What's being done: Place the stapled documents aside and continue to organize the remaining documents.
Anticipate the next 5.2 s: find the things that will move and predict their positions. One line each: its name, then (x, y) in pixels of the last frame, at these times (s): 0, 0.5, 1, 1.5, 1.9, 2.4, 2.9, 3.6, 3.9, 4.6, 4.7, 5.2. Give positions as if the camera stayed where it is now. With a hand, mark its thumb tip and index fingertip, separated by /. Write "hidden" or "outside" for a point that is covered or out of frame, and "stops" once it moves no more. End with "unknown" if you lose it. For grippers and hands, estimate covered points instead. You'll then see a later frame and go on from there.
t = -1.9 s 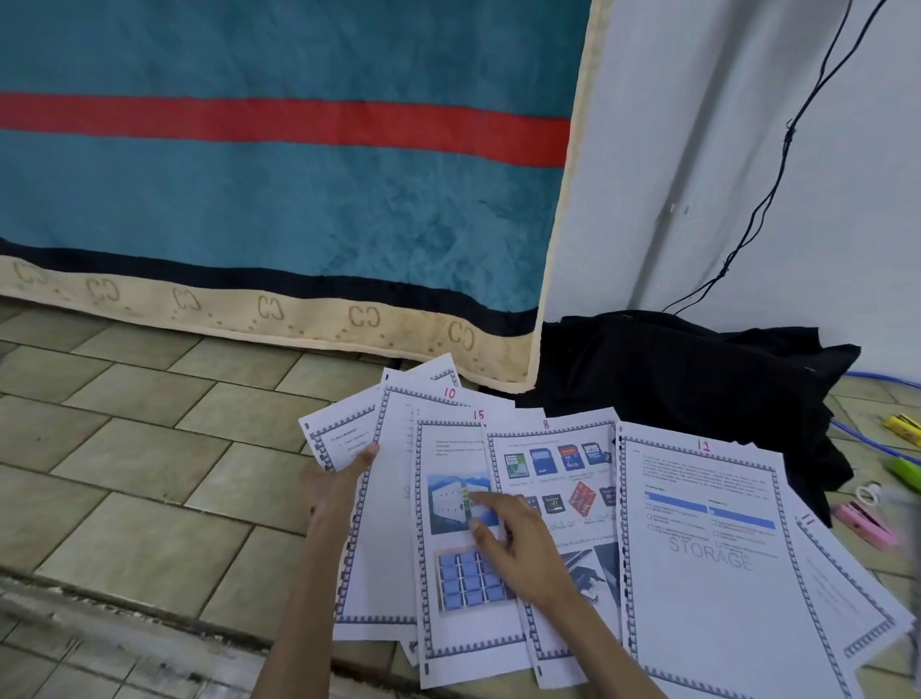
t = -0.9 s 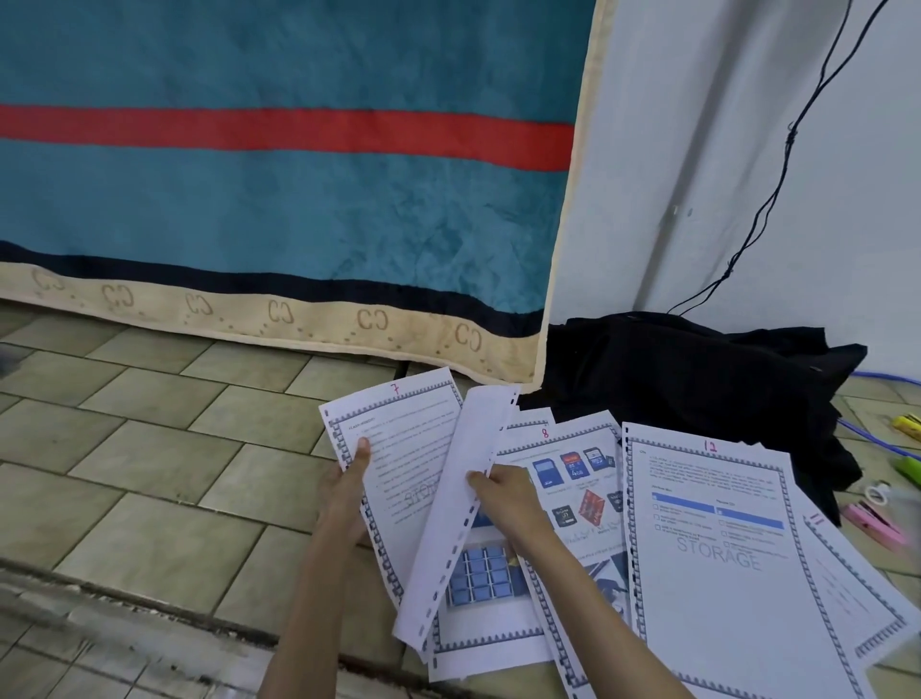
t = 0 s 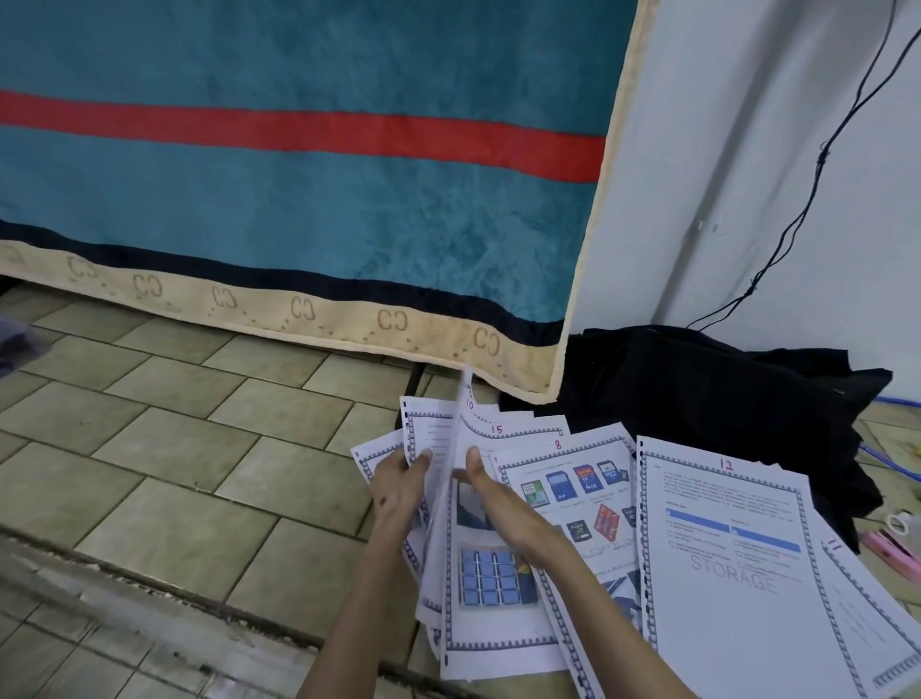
text sheet numbered 6: hidden hidden hidden hidden (362, 454) (360, 451) (350, 361) (471, 270) (581, 260) (678, 423) (662, 419) (653, 427)
text sheet numbered 7: (436, 490) (409, 460) (386, 467) (399, 454) (399, 454) (399, 454) (399, 454) (399, 454) (399, 454) (367, 439) (363, 410) (510, 406)
bordered sheet numbered 10: (449, 504) (422, 510) (429, 504) stops
left hand: (428, 456)/(432, 460) (369, 444)/(388, 445) (368, 454)/(411, 452) (366, 426)/(381, 433) (338, 412)/(359, 413) (320, 424)/(332, 432) (261, 259)/(275, 251) (426, 76)/(443, 68) (367, 270)/(366, 268) (332, 367)/(327, 371) (335, 320)/(333, 314) (447, 281)/(459, 283)
right hand: (465, 448)/(446, 465) (416, 511)/(447, 483) (384, 528)/(377, 480) (383, 528)/(385, 471) (391, 521)/(393, 468) (389, 537)/(401, 498) (395, 527)/(397, 505) (514, 322)/(521, 301) (586, 333)/(590, 318) (649, 457)/(625, 472) (648, 461)/(630, 462) (651, 455)/(617, 451)

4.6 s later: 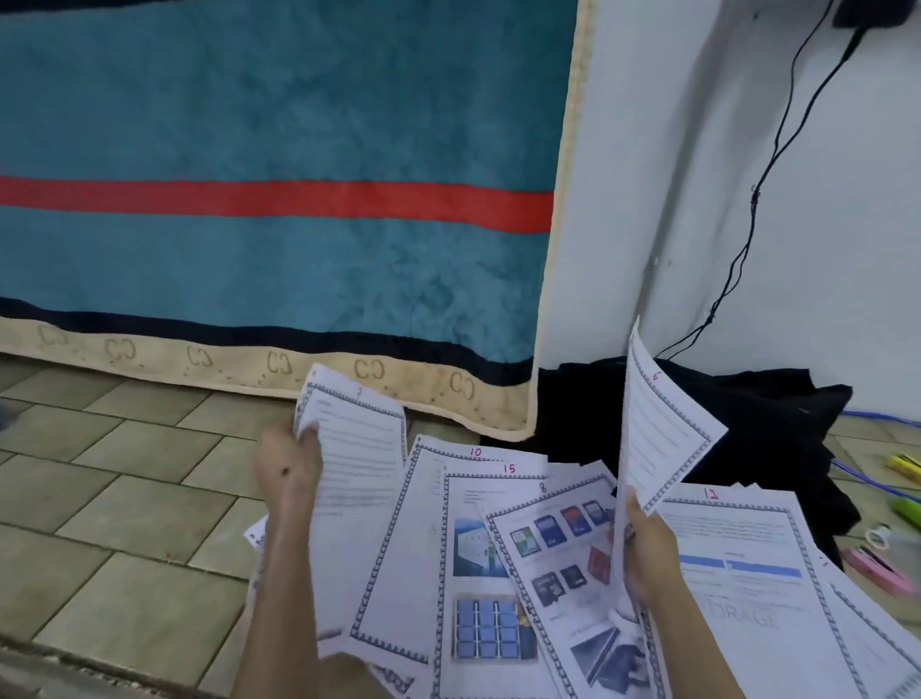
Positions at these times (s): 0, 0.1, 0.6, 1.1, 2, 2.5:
text sheet numbered 6: (655, 454) (638, 451) (630, 459) (630, 445) (697, 502) (635, 504)
text sheet numbered 7: (343, 497) (334, 470) (478, 457) (532, 481) (645, 532) (543, 486)
sheet 8 with memory card pictures: (573, 584) (573, 584) (573, 584) (573, 584) (582, 580) (538, 563)
left hand: (308, 423)/(303, 427) (308, 377)/(306, 371) (415, 334)/(427, 334) (477, 384)/(488, 382) (491, 520)/(473, 526) (471, 466)/(474, 473)
right hand: (630, 490)/(608, 507) (629, 494)/(613, 496) (630, 489)/(599, 486) (605, 462)/(593, 446) (697, 503)/(687, 514) (669, 533)/(670, 532)

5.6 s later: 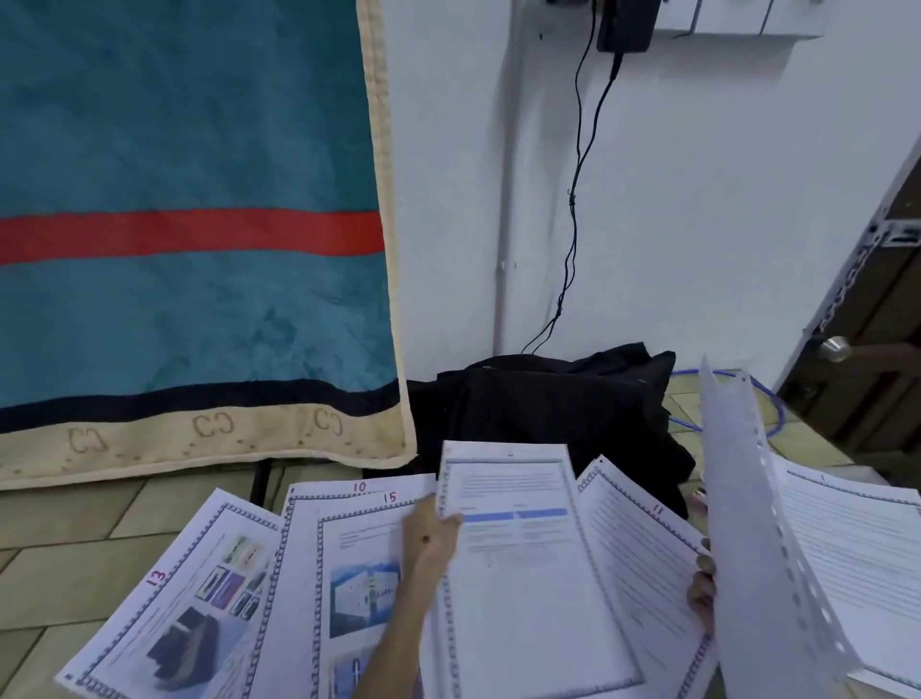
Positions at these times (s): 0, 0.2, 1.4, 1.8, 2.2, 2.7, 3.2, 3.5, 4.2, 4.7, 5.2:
text sheet numbered 6: hidden (704, 511) (686, 510) (698, 504) (682, 508) (603, 522) (599, 526) (609, 529) (599, 542) (502, 542) (487, 566)
text sheet numbered 7: hidden hidden hidden hidden hidden (516, 510) (507, 512) (516, 513) (512, 551) (414, 555) (394, 572)
sheet 8 with memory card pictures: hidden hidden hidden hidden hidden (495, 517) (490, 512) (492, 514) (489, 537) (370, 576) (353, 562)
sheet 9 with monitor picture: hidden hidden hidden hidden (507, 483) (478, 437) (393, 478) (381, 524) (411, 582) (352, 602) hidden
sheet 12 with blue table: (525, 562) (422, 578) (359, 592) (359, 592) (359, 592) (359, 592) (359, 592) (359, 592) (359, 592) hidden hidden
text sheet numbered 11: (645, 576) (645, 576) (560, 507) (565, 515) (559, 515) hidden hidden hidden hidden (569, 603) (569, 603)
left hand: (459, 512)/(454, 502) (363, 520)/(355, 511) (501, 496)/(485, 487) (501, 490)/(473, 463) (514, 492)/(493, 494) (433, 419)/(442, 409) (328, 425)/(336, 420) (315, 469)/(323, 465) (367, 525)/(369, 492) (371, 520)/(368, 522) (341, 506)/(341, 516)

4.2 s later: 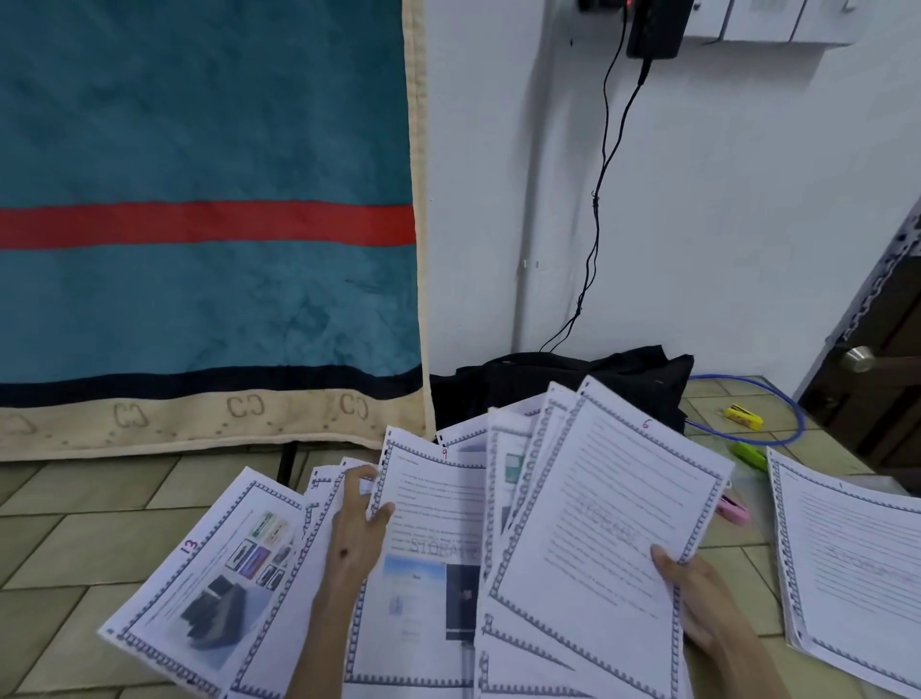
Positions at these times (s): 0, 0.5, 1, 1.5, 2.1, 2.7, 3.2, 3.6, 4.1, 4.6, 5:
text sheet numbered 6: (612, 536) (516, 531) (501, 553) (497, 566) (482, 553) (472, 570) (435, 576) (418, 580) (524, 519) (619, 534) (607, 559)
text sheet numbered 7: (525, 540) (430, 539) (412, 553) (418, 544) (395, 549) (378, 566) hidden hidden hidden hidden hidden
sheet 8 with memory card pictures: (504, 526) (389, 555) (375, 540) (373, 532) (369, 528) (357, 561) hidden hidden hidden hidden hidden
sheet 9 with monitor picture: (429, 562) (372, 578) hidden hidden hidden hidden hidden hidden hidden hidden hidden
sheet 12 with blue table: (295, 613) hidden hidden hidden hidden hidden hidden hidden (352, 608) (370, 588) (380, 561)
left hand: (388, 506)/(392, 475) (392, 501)/(389, 504) (364, 487)/(364, 497) (374, 513)/(358, 496) (358, 497)/(358, 493) (312, 478)/(365, 487) (399, 527)/(376, 501) (371, 518)/(383, 492) (410, 559)/(393, 518) (351, 549)/(299, 524) (309, 537)/(310, 544)
right hand: (651, 549)/(635, 541) (562, 543)/(552, 537) (551, 570)/(545, 546) (553, 589)/(551, 534) (529, 569)/(522, 552) (522, 574)/(519, 550) (483, 565)/(495, 526) (479, 559)/(486, 546) (549, 517)/(532, 531) (627, 525)/(633, 539) (657, 546)/(685, 524)

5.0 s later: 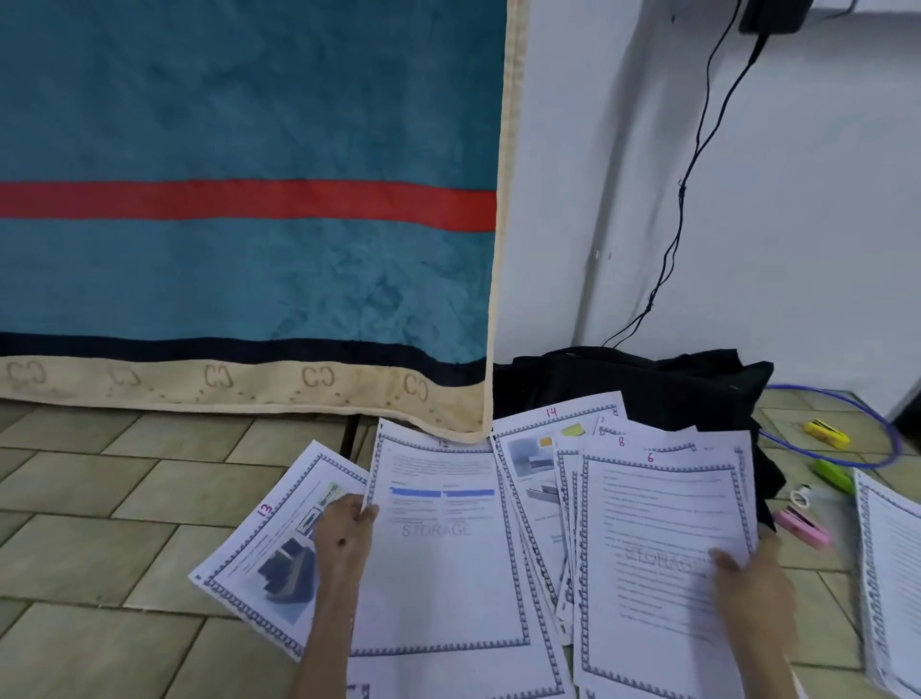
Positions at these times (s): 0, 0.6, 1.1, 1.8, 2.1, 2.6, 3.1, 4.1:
text sheet numbered 6: (665, 565) (670, 564) (668, 566) (664, 567) (665, 566) (669, 568) (662, 576) (583, 537)
bordered sheet numbered 10: hidden (513, 539) (513, 539) (513, 539) (513, 539) (532, 544) (588, 517) (559, 493)
sheet 12 with blue table: (436, 536) (383, 520) (421, 522) (365, 558) (340, 556) (384, 547) stops
left hand: (371, 505)/(370, 512) (304, 520)/(302, 524) (336, 505)/(346, 499) (350, 503)/(345, 474) (462, 546)/(424, 507) (500, 469)/(492, 451) (532, 435)/(532, 435) (581, 385)/(584, 382)
right hand: (722, 558)/(756, 539) (732, 562)/(752, 550) (733, 562)/(752, 557) (730, 561)/(759, 543) (733, 566)/(756, 547) (731, 556)/(759, 543) (715, 548)/(730, 537) (615, 498)/(623, 513)

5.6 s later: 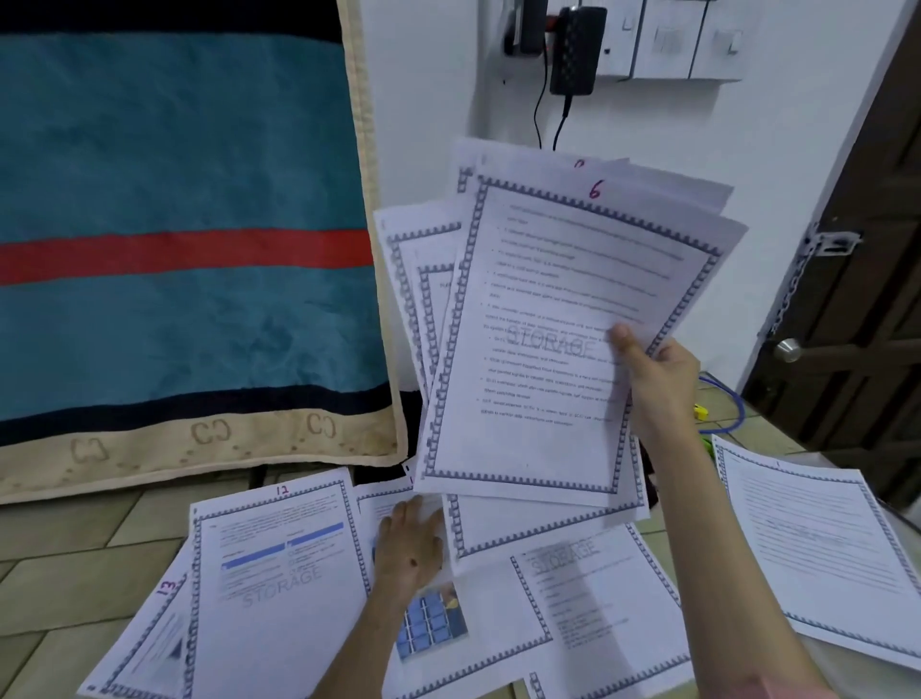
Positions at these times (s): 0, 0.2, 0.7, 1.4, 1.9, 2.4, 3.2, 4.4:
text sheet numbered 6: (558, 342) (564, 367) (500, 545) (475, 447) (480, 457) (477, 463) (473, 466) (528, 525)
bordered sheet numbered 10: (525, 504) (521, 526) hidden hidden hidden hidden hidden hidden
sheet 15 with blue pictures: (453, 584) (436, 570) stops
left hand: (441, 529)/(433, 488) (425, 512)/(433, 497) (448, 525)/(422, 514) (428, 406)/(396, 382) (439, 406)/(431, 406) (437, 450)/(423, 430) (434, 478)/(427, 468) (452, 387)/(464, 402)
right hand: (611, 326)/(611, 329) (599, 367)/(599, 369) (531, 519)/(565, 499) (519, 426)/(524, 399) (519, 433)/(528, 411) (506, 469)/(513, 444) (499, 484)/(505, 458) (576, 495)/(560, 480)

